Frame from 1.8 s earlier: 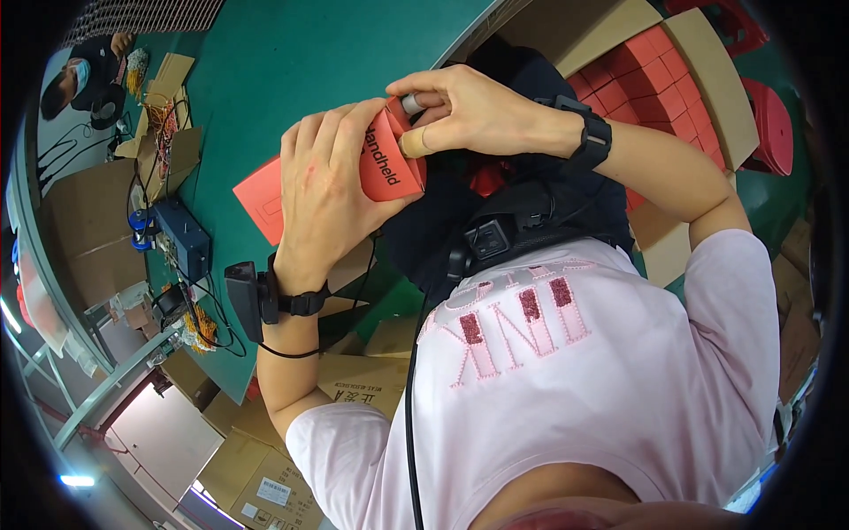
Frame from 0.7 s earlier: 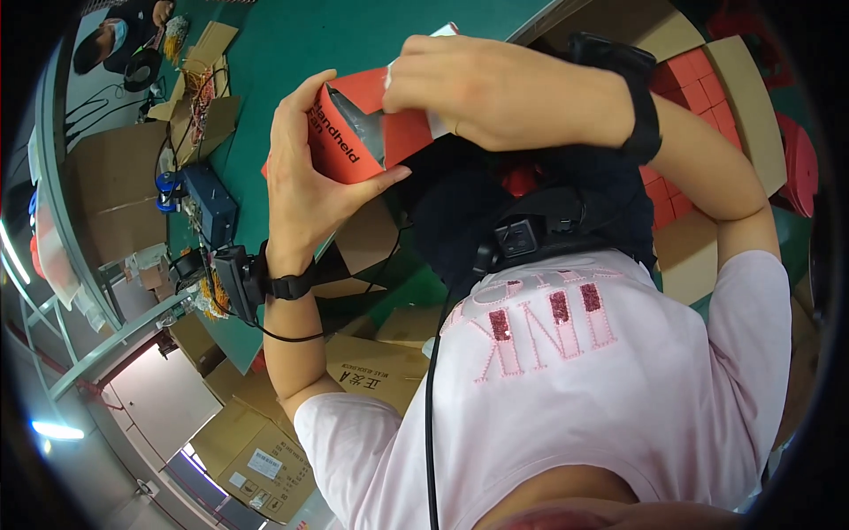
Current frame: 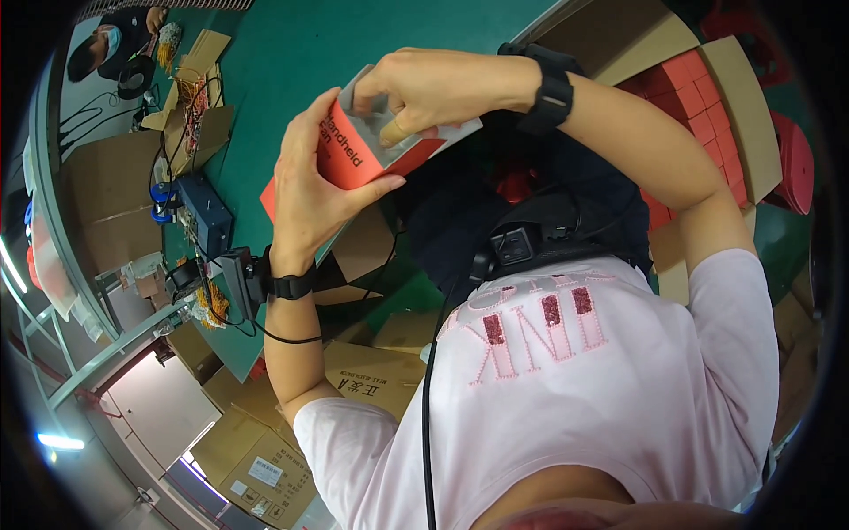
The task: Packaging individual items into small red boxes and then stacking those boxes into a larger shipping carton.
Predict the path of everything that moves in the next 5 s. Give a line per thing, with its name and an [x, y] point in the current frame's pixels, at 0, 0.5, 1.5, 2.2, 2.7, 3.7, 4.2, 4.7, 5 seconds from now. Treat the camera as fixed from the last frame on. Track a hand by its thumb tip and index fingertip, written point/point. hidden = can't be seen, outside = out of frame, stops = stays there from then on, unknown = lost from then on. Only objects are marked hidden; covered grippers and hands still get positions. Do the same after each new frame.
red Handheld Fan box: [345, 150] [310, 167] [250, 262] stops
clear plastic tray: [375, 129] [370, 93] stops
white protective bag: hidden [373, 83] [225, 116] [257, 151] [283, 146] [282, 126] [279, 91] [324, 70] [321, 80]
grey handheld fan: hidden hidden hidden [360, 143] [394, 163] [378, 160] [419, 111] hidden hidden
left hand: [397, 180]/[337, 92] [364, 173]/[298, 105] [174, 132]/[144, 101] [168, 195]/[182, 132] [161, 170]/[172, 137] [185, 169]/[193, 123] [351, 92]/[301, 71] [364, 117]/[354, 70] [265, 122]/[292, 68]
right hand: [390, 135]/[372, 118] [414, 13]/[400, 2] [180, 24]/outside [337, 185]/[324, 141] [396, 174]/[372, 152] [418, 177]/[390, 151] [410, 143]/[380, 65] [426, 130]/[422, 39] [421, 231]/outside

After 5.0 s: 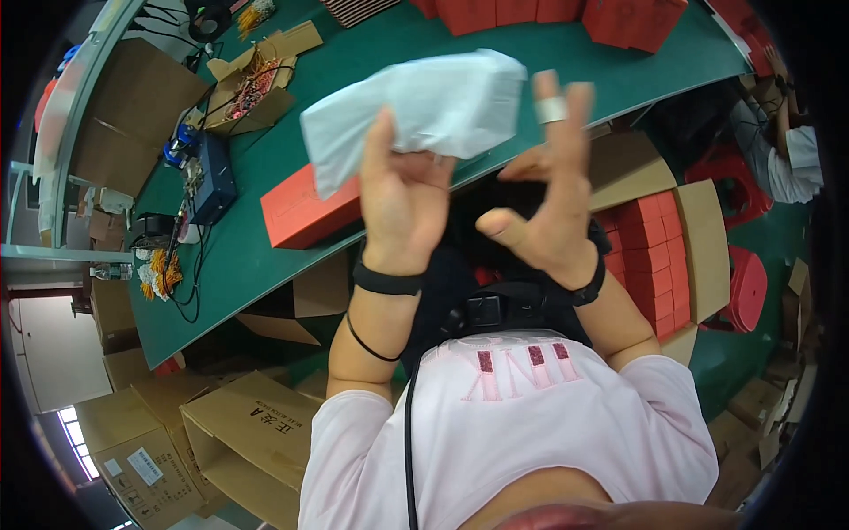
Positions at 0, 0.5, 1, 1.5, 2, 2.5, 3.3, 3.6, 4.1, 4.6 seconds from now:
red Handheld Fan box: [316, 205] [316, 205] [316, 205] [316, 205] [328, 185] [333, 180] [392, 113] [403, 110] [421, 112] [390, 137]
clear plastic tray: [458, 130] [458, 130] [458, 130] [458, 130] [458, 130] [458, 130] [351, 58] [385, 44] [408, 71] hidden
white protective bag: [414, 111] [369, 114] [513, 320] [472, 139] [438, 144] [426, 138] [339, 70] [373, 57] hidden hidden
left hand: [376, 112]/[408, 90] [337, 113]/[358, 87] [452, 270]/[492, 245] [374, 218]/[311, 111] [370, 213]/[338, 142] [367, 210]/[337, 138] [402, 113]/[377, 73] [407, 104]/[373, 53] [404, 81]/[379, 33] [438, 145]/[364, 75]
right hand: [469, 232]/[566, 86] [593, 116]/[629, 87] [475, 232]/[455, 239] [469, 152]/[433, 112] [406, 145]/[381, 125] [478, 106]/[504, 116] [433, 105]/[382, 15] [464, 100]/[410, 7] [441, 66]/outside [412, 127]/[390, 73]

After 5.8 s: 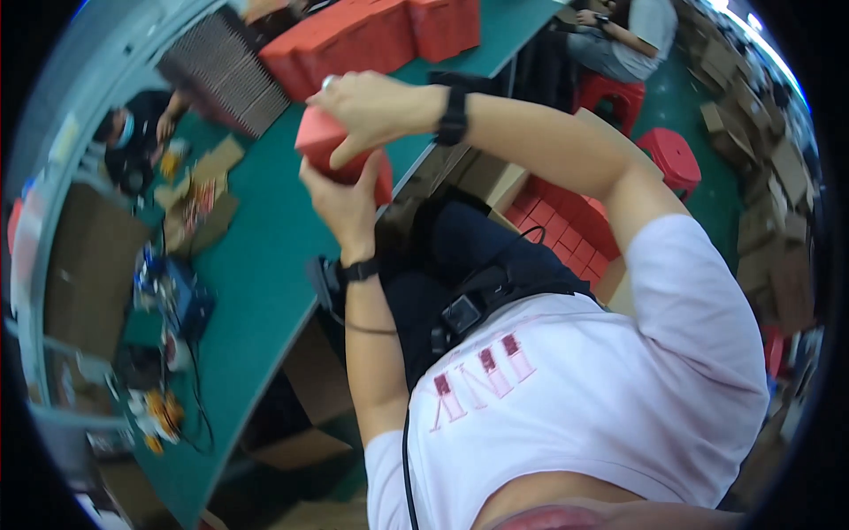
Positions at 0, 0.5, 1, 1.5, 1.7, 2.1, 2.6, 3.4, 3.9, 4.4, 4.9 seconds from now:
red Handheld Fan box: [340, 146] [407, 31] [405, 48] [474, 18] stops
row of six red boxes: hidden [583, 202] [583, 202] [583, 202] [583, 202] [583, 202] [579, 202] [576, 216] [572, 219] [568, 222] [570, 226]
left hand: [379, 152]/[312, 149] [385, 209]/[353, 198] [386, 241]/[353, 218] [389, 238]/[352, 201] [367, 214]/[331, 186] [562, 126]/[547, 122] [550, 165]/[529, 161] [560, 191]/[521, 165] [544, 173]/[510, 182] [540, 175]/[509, 196] [532, 182]/[515, 202]
right hand: [337, 158]/[329, 103] [409, 21]/outside [424, 39]/outside [648, 125]/[637, 134] [653, 223]/[654, 236] [625, 223]/[628, 237] [610, 234]/[630, 254] [603, 251]/[626, 271] [610, 253]/[605, 297] [607, 250]/[608, 296] [610, 258]/[623, 295]

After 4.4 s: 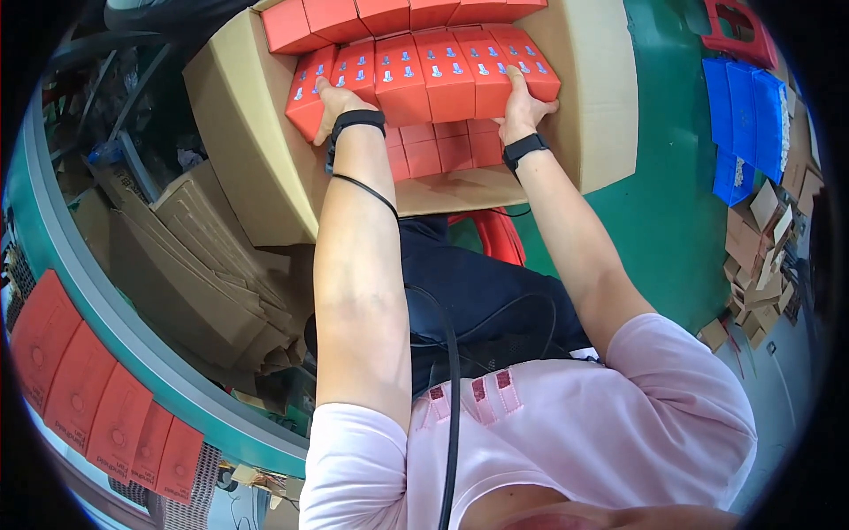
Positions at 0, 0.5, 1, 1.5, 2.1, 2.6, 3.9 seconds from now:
row of six red boxes: [422, 79] [430, 90] [430, 94] [401, 150] [295, 187] [319, 177] [323, 238]
left hand: [319, 78]/[325, 135] [324, 104]/[337, 128] [262, 153]/[278, 123] [278, 253]/[259, 192] [377, 338]/[358, 313] [412, 262]/[422, 195] [387, 375]/[385, 362]
right hand: [508, 64]/[551, 102] [524, 76]/[574, 98] [620, 94]/[649, 95] [617, 38]/outside [252, 89]/[230, 48] [232, 71]/[203, 91] [242, 73]/[236, 84]

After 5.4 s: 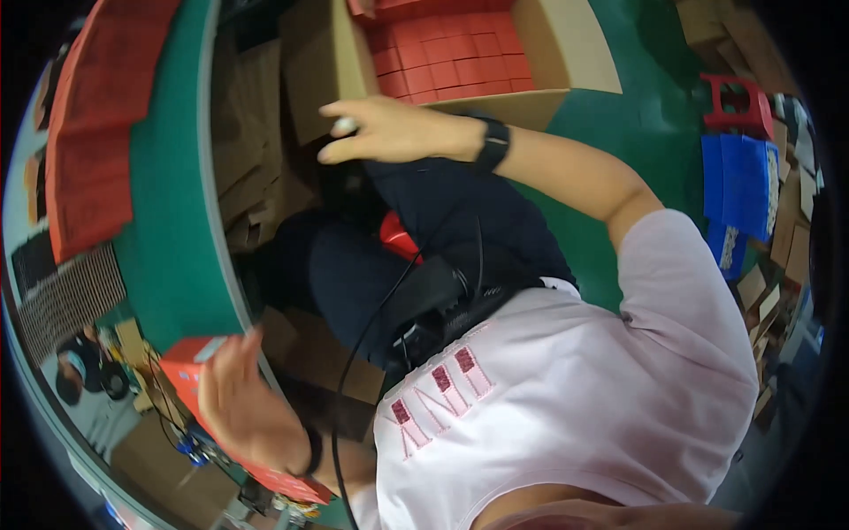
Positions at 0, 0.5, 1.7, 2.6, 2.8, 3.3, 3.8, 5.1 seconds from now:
red Handheld Fan box: hidden hidden hidden [481, 144] [481, 144] [483, 140] [429, 110] [167, 294]
left hand: [248, 448]/[198, 352] [366, 99]/[343, 114] [394, 166]/[390, 168] [419, 180]/[399, 158] [423, 141]/[410, 129] [390, 224]/[373, 197] [398, 169]/[339, 115] [146, 353]/[147, 301]
right hand: [325, 160]/[327, 111] [530, 91]/[527, 88] [518, 145]/[527, 144] [504, 157]/[485, 131] [497, 157]/[482, 125] [491, 155]/[472, 125] [469, 125]/[454, 70] [488, 144]/[512, 138]

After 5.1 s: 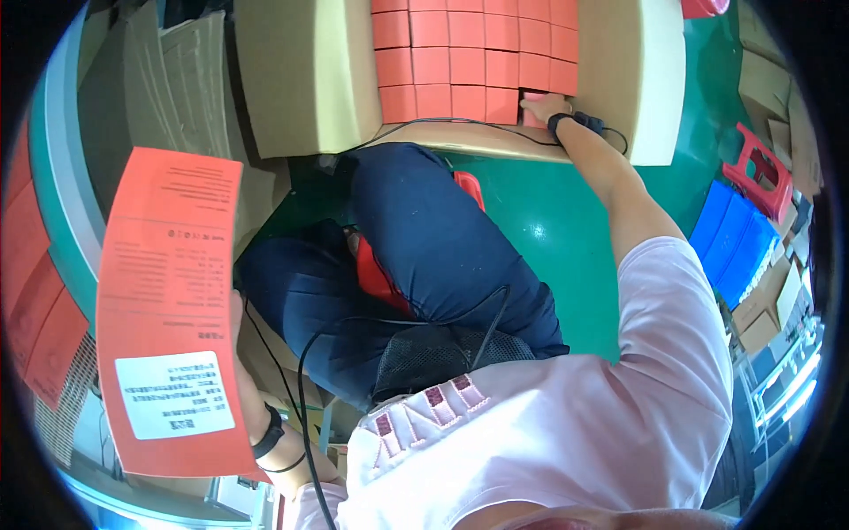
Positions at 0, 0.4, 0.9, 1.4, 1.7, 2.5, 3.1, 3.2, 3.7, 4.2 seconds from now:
red Handheld Fan box: [172, 311] [199, 524] outside [301, 521] outside hidden hidden hidden hidden hidden
red Handheld Fan box: [539, 110] [569, 114] [230, 499] [291, 524] outside hidden hidden hidden hidden hidden
row of four red boxes: [450, 103] [450, 103] [450, 103] [450, 103] [450, 103] [450, 103] [469, 103] [451, 104] stops
left hand: [163, 403]/[130, 300] outside/[189, 448] outside [314, 506]/[288, 505] [322, 529]/outside [383, 50]/[361, 57] [452, 77]/[444, 83] [429, 92]/[422, 95] [413, 115]/[407, 119] [408, 109]/[398, 108]
right hand: [519, 104]/[542, 103] [571, 100]/[594, 96] outside [305, 506]/[273, 506] [318, 521]/[280, 524] [505, 74]/[519, 70] [484, 97]/[503, 107] [484, 93]/[498, 106] [492, 101]/[499, 102] [488, 104]/[490, 106]

